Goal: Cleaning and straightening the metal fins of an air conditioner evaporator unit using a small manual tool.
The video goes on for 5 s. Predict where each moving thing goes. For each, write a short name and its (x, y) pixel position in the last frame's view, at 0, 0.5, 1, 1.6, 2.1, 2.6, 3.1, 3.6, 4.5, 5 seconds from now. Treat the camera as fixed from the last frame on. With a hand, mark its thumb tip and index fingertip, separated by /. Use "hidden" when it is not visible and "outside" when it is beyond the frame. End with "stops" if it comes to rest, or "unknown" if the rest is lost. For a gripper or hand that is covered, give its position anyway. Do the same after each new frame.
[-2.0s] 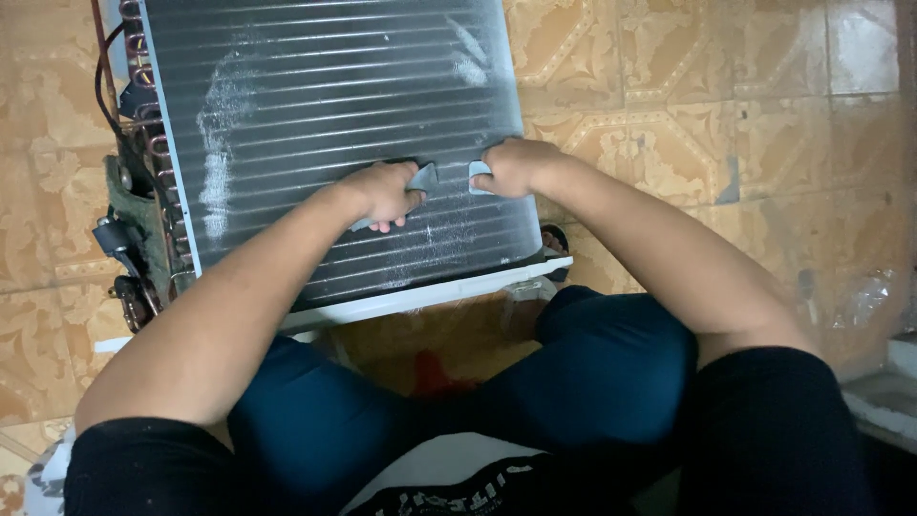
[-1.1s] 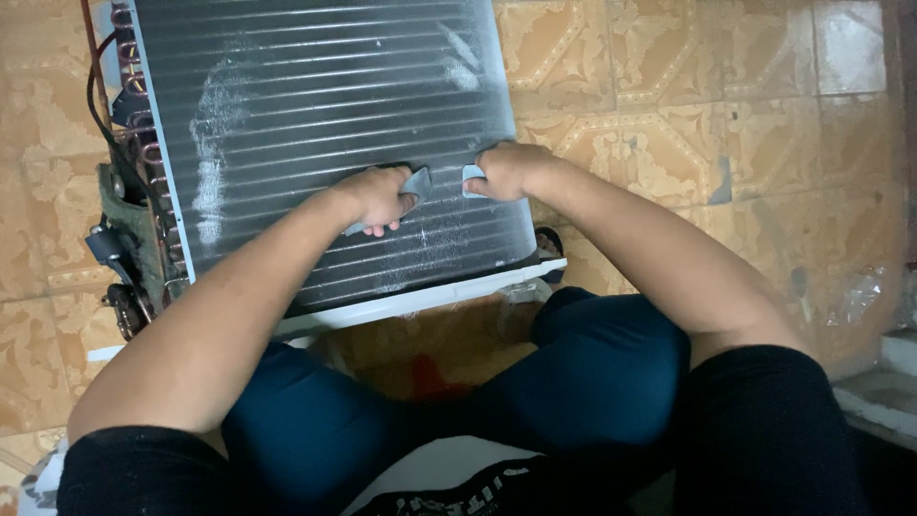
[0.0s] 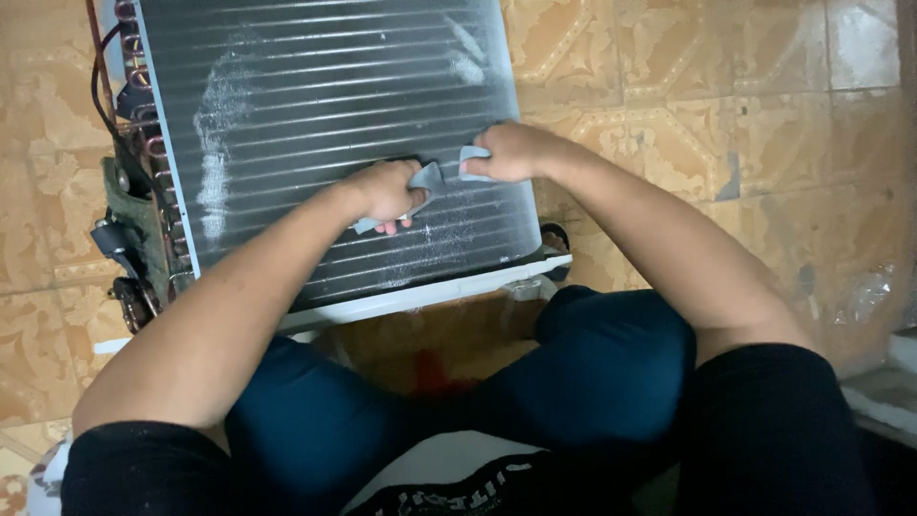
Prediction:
bent gray metal strip: (411, 191) (415, 195) (435, 197) (443, 195) (442, 201) (443, 190) (422, 184) (421, 187) stops
left hand: (421, 195)/(419, 192) (421, 199)/(422, 190) (441, 201)/(440, 194) (449, 197)/(448, 195) (446, 197)/(448, 204) (460, 191)/(458, 183) (432, 182)/(427, 168) (433, 192)/(427, 176) stops
right hand: (466, 168)/(486, 154) (475, 175)/(496, 164) (472, 183)/(493, 172) (473, 183)/(495, 173) (474, 180)/(498, 186) (476, 168)/(499, 176) (475, 179)/(497, 177) stops

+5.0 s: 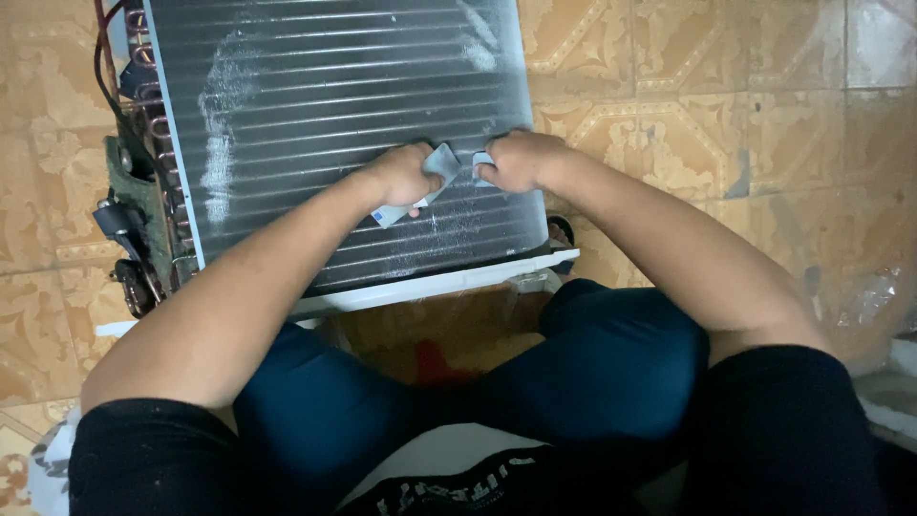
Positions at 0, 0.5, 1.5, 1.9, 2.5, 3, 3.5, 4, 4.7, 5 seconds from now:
bent gray metal strip: (427, 181) (425, 181) (439, 202) (444, 201) (446, 197) (440, 197) (432, 190) (430, 190) (429, 178) (403, 177)
left hand: (439, 184)/(435, 170) (442, 187)/(435, 173) (451, 215)/(450, 205) (459, 213)/(457, 204) (463, 211)/(459, 206) (454, 211)/(450, 199) (441, 192)/(444, 189) (441, 192)/(442, 184) (424, 189)/(420, 168) (473, 241)/(472, 230)
right hand: (479, 169)/(497, 163) (478, 168)/(501, 165) (484, 178)/(504, 175) (483, 175)/(505, 174) (480, 178)/(505, 176) (481, 178)/(507, 183) stops

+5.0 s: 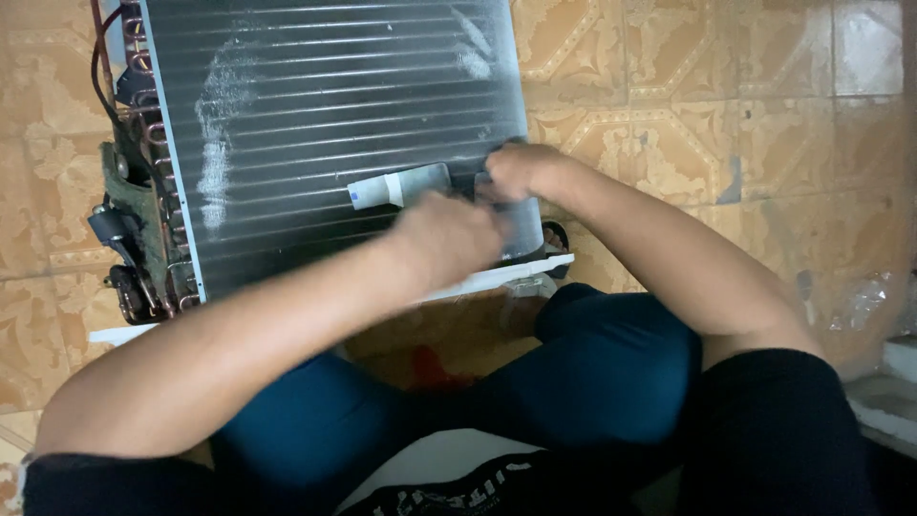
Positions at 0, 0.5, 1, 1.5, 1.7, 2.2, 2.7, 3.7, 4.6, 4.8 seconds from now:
bent gray metal strip: (400, 186) (400, 186) (400, 186) (400, 186) (400, 186) (400, 186) (400, 186) (424, 185) (434, 205) (434, 204)
left hand: (470, 248)/(469, 237) (535, 493)/(515, 464) (524, 494)/(515, 481) (533, 500)/(542, 487) (556, 514)/(520, 503) (542, 495)/(550, 479) (543, 509)/(552, 494) (427, 198)/(418, 161) (444, 203)/(445, 195) (443, 204)/(444, 197)

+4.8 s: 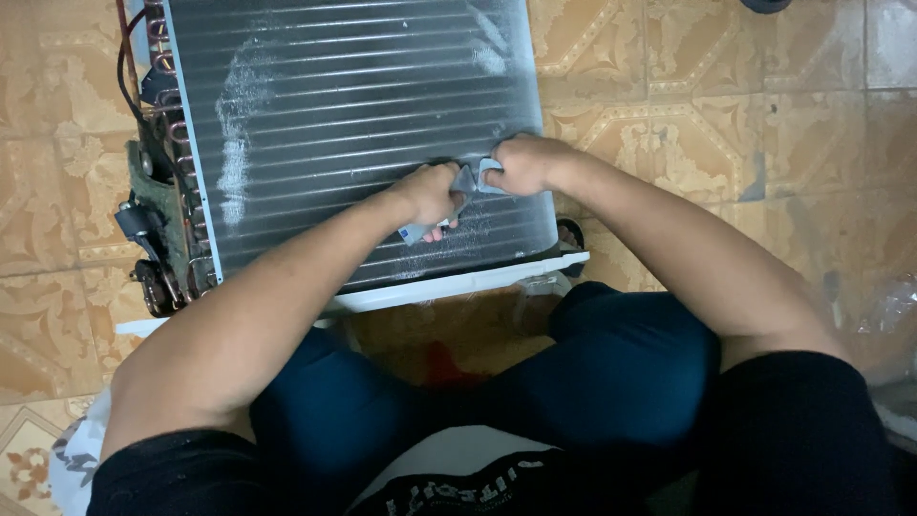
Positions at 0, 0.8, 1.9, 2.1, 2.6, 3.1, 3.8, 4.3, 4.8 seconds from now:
bent gray metal strip: (449, 199) (447, 209) (441, 205) (439, 212) (442, 217) (433, 224) (423, 223) stops
bent gray metal strip: (490, 175) (485, 174) (478, 180) (479, 183) (475, 188) (480, 198) (482, 195) (464, 181) (448, 184)
left hand: (457, 199)/(458, 192) (459, 204)/(460, 205) (450, 201)/(452, 185) (446, 207)/(452, 193) (452, 213)/(457, 215) (448, 212)/(438, 207) (521, 452)/(509, 439) outside unknown
right hand: (486, 177)/(507, 176) (487, 177)/(507, 183) (482, 180)/(503, 191) (482, 183)/(505, 194) (479, 186)/(502, 198) (477, 199)/(493, 192) (479, 196)/(489, 190) (467, 187)/(471, 179) (463, 182)/(453, 160)

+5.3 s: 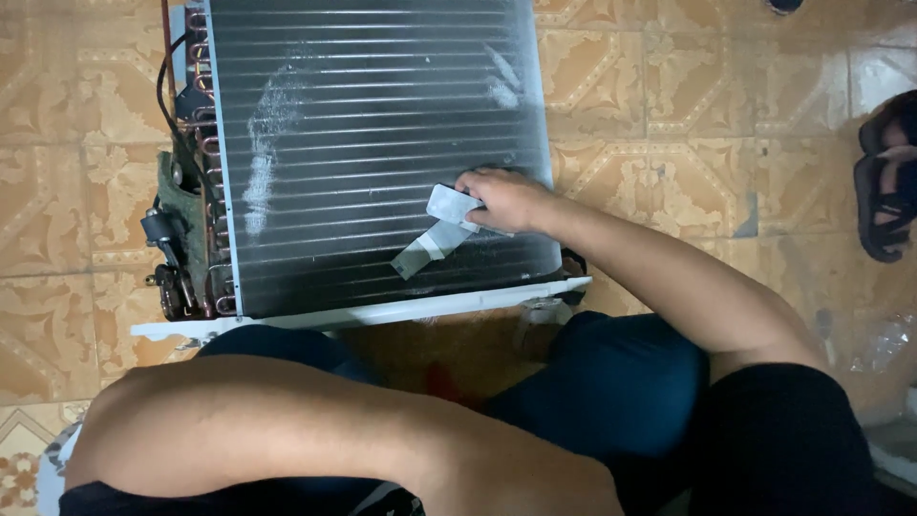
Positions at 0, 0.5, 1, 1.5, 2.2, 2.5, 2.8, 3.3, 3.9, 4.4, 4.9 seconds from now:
bent gray metal strip: (433, 245) (433, 245) (433, 245) (446, 231) (436, 210) (444, 202) (451, 212) (455, 216) stops
bent gray metal strip: (460, 208) (459, 207) (459, 205) (476, 175) (488, 174) (494, 178) (493, 180) stops
left hand: outside outside (549, 500)/(577, 501) (447, 245)/(423, 238) (431, 231)/(444, 192) (453, 206)/(445, 185) (464, 217)/(457, 200) (466, 215)/(463, 207) (469, 212)/(466, 210) (471, 214)/(467, 209) (479, 214)/(474, 206)
right hand: (470, 216)/(463, 190) (470, 216)/(463, 191) (475, 215)/(463, 192) (486, 188)/(482, 161) (482, 184)/(496, 174) (490, 188)/(506, 178) (490, 189)/(505, 176) (493, 190)/(505, 176) (494, 192)/(507, 183) stops

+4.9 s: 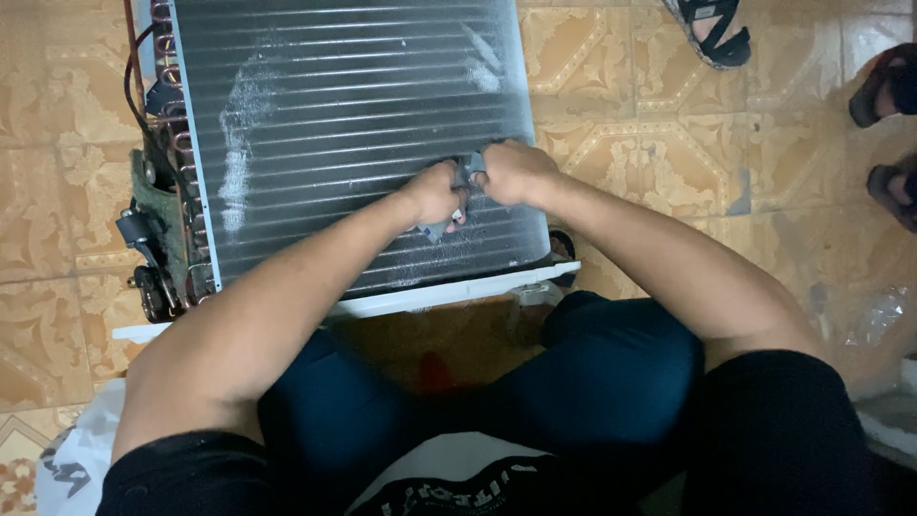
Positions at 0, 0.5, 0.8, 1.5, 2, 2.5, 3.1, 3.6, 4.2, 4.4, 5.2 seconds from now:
bent gray metal strip: (450, 201) (440, 185) (432, 189) (434, 211) (426, 225) (432, 236) (436, 239) stops
bent gray metal strip: (477, 166) (474, 148) (481, 162) (478, 179) (478, 198) (477, 205) (477, 206) (478, 205) (476, 205) (476, 205) (483, 215)
left hand: (470, 200)/(464, 191) (455, 182)/(451, 170) (446, 192)/(445, 186) (444, 213)/(447, 208) (439, 226)/(440, 225) (448, 237)/(449, 233) (457, 247)/(454, 244) (454, 238)/(454, 240) (455, 237)/(455, 236) stops
right hand: (482, 178)/(495, 168) (473, 159)/(488, 145) (483, 173)/(499, 163) (479, 190)/(501, 185) (475, 210)/(499, 204) (479, 216)/(502, 211) (480, 219)/(502, 214) (482, 219)/(502, 211) (483, 220)/(501, 210) (484, 218)/(499, 207) (488, 224)/(505, 216)

